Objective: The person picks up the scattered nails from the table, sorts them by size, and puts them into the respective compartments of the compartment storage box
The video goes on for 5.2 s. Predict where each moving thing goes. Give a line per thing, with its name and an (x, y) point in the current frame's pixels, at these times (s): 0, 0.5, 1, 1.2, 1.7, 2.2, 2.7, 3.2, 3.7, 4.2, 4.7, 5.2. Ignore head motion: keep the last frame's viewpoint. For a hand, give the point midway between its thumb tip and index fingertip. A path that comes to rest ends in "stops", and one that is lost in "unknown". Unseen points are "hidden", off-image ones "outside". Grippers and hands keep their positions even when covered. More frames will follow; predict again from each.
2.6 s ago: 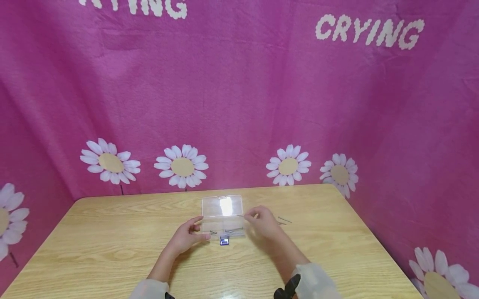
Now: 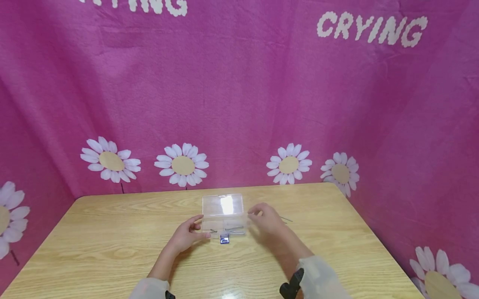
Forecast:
long metal nail: (287, 219) (287, 219) (287, 219) (287, 219) (287, 219) (286, 218) (288, 217) (287, 216) (287, 215) (282, 215) (271, 213) (259, 212)
right hand: (251, 211) (265, 211) (278, 212) (283, 213) (292, 216) (291, 216) (294, 215) (294, 214) (293, 214) (288, 214) (278, 213) (266, 211)

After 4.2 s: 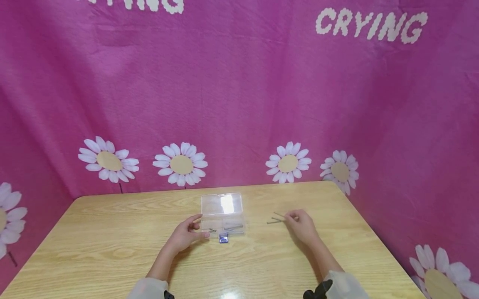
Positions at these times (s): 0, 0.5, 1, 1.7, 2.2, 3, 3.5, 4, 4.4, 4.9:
long metal nail: (281, 214) (270, 213) (258, 212) (241, 214) (237, 215) hidden hidden hidden hidden hidden
right hand: (287, 213) (277, 212) (266, 210) (251, 211) (245, 213) (243, 213) (260, 212) (276, 213) (283, 217) (284, 218)

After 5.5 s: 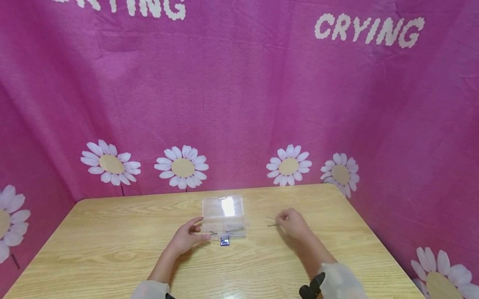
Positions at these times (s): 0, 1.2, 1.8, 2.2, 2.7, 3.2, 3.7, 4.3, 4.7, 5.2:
long metal nail: (272, 218) (245, 217) (235, 219) stops
long metal nail: (274, 225) (274, 225) (274, 225) (274, 225) (274, 225) (274, 225) (274, 224) (271, 223) (263, 220) (249, 217)
right hand: (277, 216) (254, 215) (243, 218) (242, 218) (253, 213) (271, 217) (280, 223) (276, 220) (268, 218) (257, 215)

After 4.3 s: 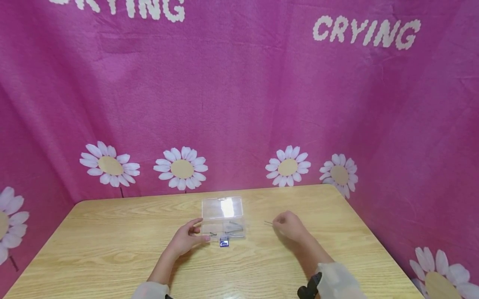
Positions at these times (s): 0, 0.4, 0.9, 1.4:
long metal nail: (270, 223) (262, 221) (249, 218) (236, 219)
right hand: (276, 221) (268, 219) (257, 216) (244, 218)

